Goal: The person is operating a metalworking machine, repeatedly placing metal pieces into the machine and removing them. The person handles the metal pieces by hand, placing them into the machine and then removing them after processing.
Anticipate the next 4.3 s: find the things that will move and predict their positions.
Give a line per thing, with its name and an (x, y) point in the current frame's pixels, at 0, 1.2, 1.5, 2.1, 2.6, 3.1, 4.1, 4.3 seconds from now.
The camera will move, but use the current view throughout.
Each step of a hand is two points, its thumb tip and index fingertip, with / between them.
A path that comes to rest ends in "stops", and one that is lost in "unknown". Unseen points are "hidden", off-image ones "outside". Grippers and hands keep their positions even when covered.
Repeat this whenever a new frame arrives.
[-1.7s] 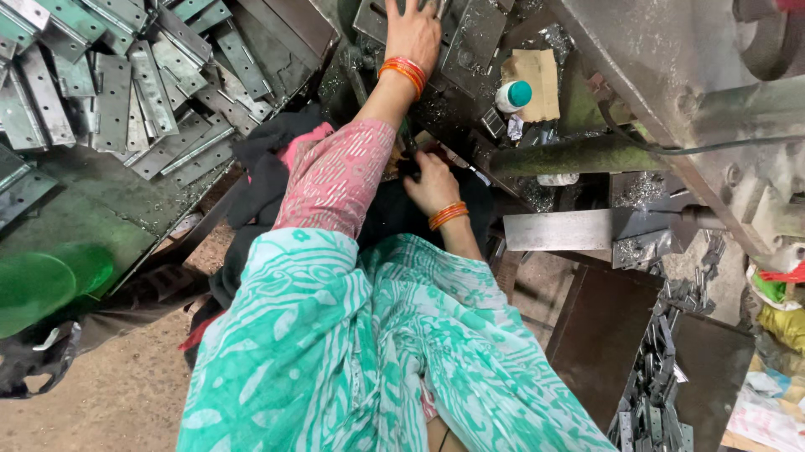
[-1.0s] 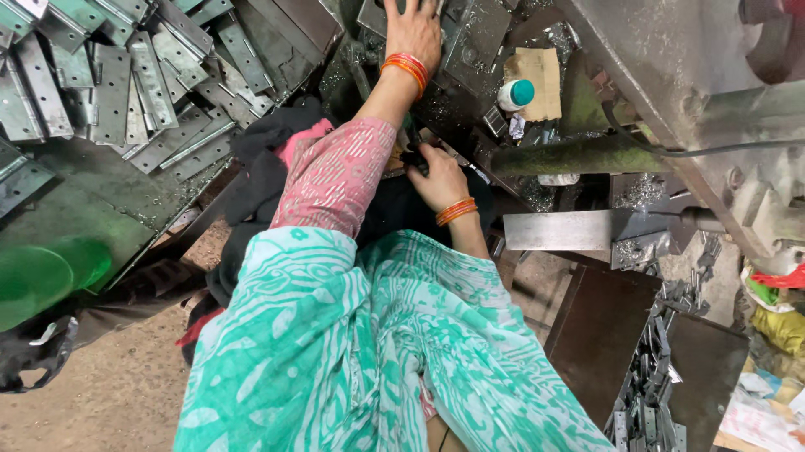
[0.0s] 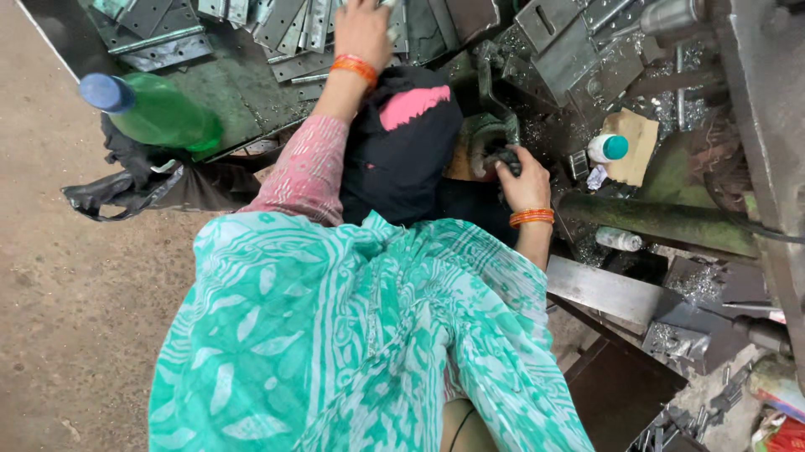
steel hinge: hidden outside (441, 8) (546, 61) (556, 62) (565, 59) (568, 53) (557, 59)
right hand: (500, 163)/(510, 145) (482, 163)/(493, 148) (477, 163)/(489, 148) (474, 173)/(491, 154) (487, 162)/(506, 147) (489, 166)/(507, 149) (484, 170)/(504, 150) (501, 156)/(516, 137)

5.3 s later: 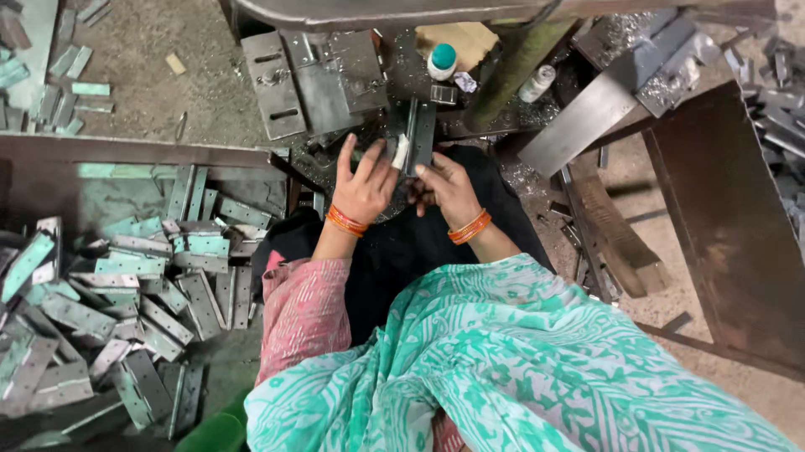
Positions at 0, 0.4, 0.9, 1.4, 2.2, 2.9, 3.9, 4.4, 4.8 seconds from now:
machine lever with black knob: (400, 191) (400, 191) (400, 191) (400, 191) (400, 191) (377, 171) (383, 173) (389, 191) (383, 168)
steel hinge: (416, 136) (621, 105) (612, 52) (622, 49) (389, 114) (336, 82) (337, 70) (335, 74) (337, 59)
left hand: (393, 171)/(393, 160) (390, 159)/(387, 142) (354, 147)/(350, 132) (333, 153)/(331, 132) (316, 126)/(301, 111) (339, 126)/(333, 109) (339, 106)/(331, 90) (341, 99)/(333, 87) (338, 83)/(335, 81)
right hand: (424, 166)/(414, 166) (588, 159)/(578, 151) (617, 61)/(606, 71) (654, 64)/(637, 67) (423, 112)/(419, 119) (394, 173)/(386, 154) (407, 193)/(399, 170) (407, 215)/(396, 192) (406, 186)/(399, 162)

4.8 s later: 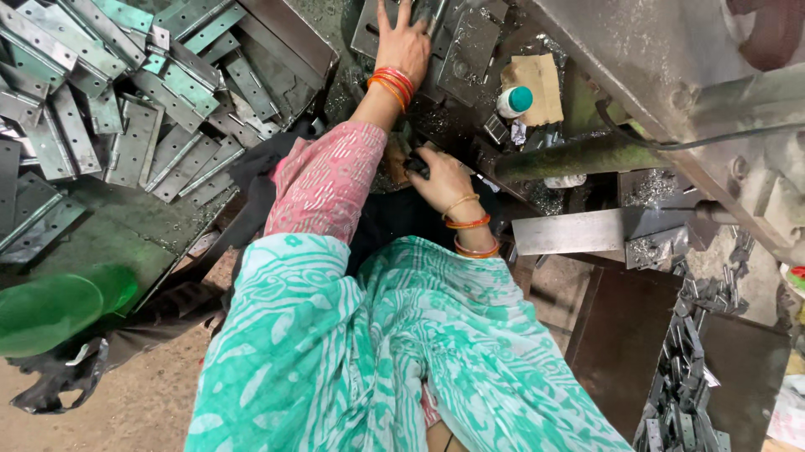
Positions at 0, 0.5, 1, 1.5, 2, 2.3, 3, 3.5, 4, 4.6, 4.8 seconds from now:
machine lever with black knob: (413, 151) (403, 172) (402, 181) (411, 161) (411, 149) (412, 146) (426, 169) (426, 169) (414, 153) (404, 170) (409, 162)
steel hinge: (439, 23) (431, 33) (436, 35) (437, 34) (422, 52) (423, 49) (467, 69) (423, 54) (428, 45) (429, 36) (431, 34)
left hand: (424, 44)/(421, 39) (420, 60)/(418, 42) (424, 41)/(423, 35) (417, 44)/(419, 34) (402, 91)/(400, 78) (408, 79)/(403, 66) (416, 56)/(414, 47) (411, 98)/(409, 65) (413, 67)/(416, 45) (417, 57)/(413, 46) (418, 56)/(415, 42)
right hand: (412, 179)/(421, 154) (397, 200)/(403, 173) (396, 203)/(406, 177) (407, 185)/(415, 160) (407, 166)/(414, 146) (405, 163)/(415, 145) (481, 102)/(498, 94) (416, 113)/(420, 87) (410, 186)/(415, 150) (398, 204)/(407, 176) (404, 198)/(411, 170)

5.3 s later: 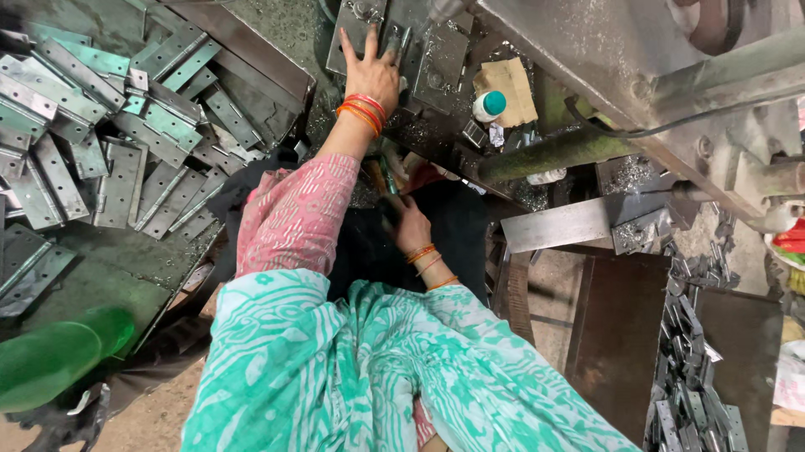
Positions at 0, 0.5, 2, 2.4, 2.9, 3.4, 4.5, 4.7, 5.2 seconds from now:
machine lever with black knob: (389, 191) (395, 162) (392, 188) (398, 162) (394, 189) (400, 143) (402, 148) stops
steel hinge: (404, 53) (399, 50) (404, 54) (406, 35) (403, 50) (413, 13) hidden hidden hidden
steel hinge: (166, 201) (166, 201) (166, 201) (166, 201) (166, 201) (166, 201) (166, 201) (166, 201) (119, 196)
left hand: (395, 76)/(393, 60) (387, 81)/(385, 61) (397, 74)/(396, 54) (401, 56)/(395, 38) (394, 67)/(394, 52) unknown
right hand: (383, 218)/(386, 189) (396, 187)/(401, 166) (386, 213)/(392, 187) (404, 183)/(408, 161) (389, 214)/(395, 188) (413, 161)/(414, 143) (407, 164)/(409, 145) (403, 163)/(404, 145) (401, 167)/(403, 147)

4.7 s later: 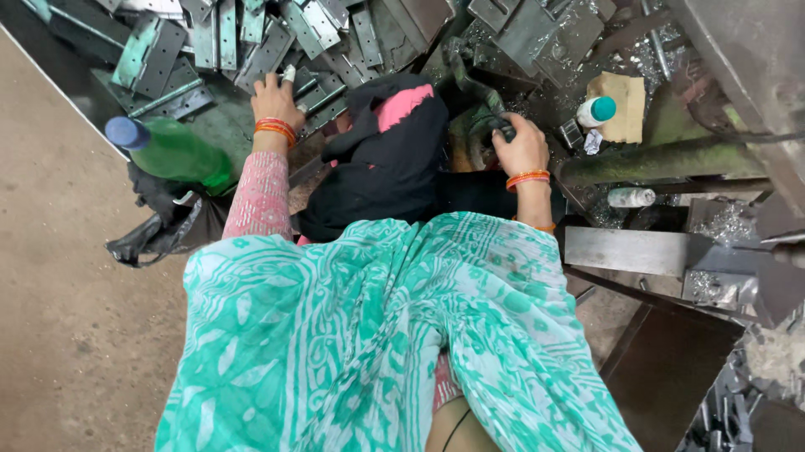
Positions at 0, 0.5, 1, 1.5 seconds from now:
machine lever with black knob: (497, 113) (495, 115) (485, 118) (483, 129)
steel hinge: (265, 56) (266, 58) (374, 19) (536, 33)
left hand: (307, 104)/(291, 67) (286, 95)/(271, 61) (349, 35)/outside (493, 54)/(503, 30)
right hand: (496, 131)/(504, 116) (492, 135)/(501, 118) (480, 140)/(491, 122) (474, 148)/(489, 127)

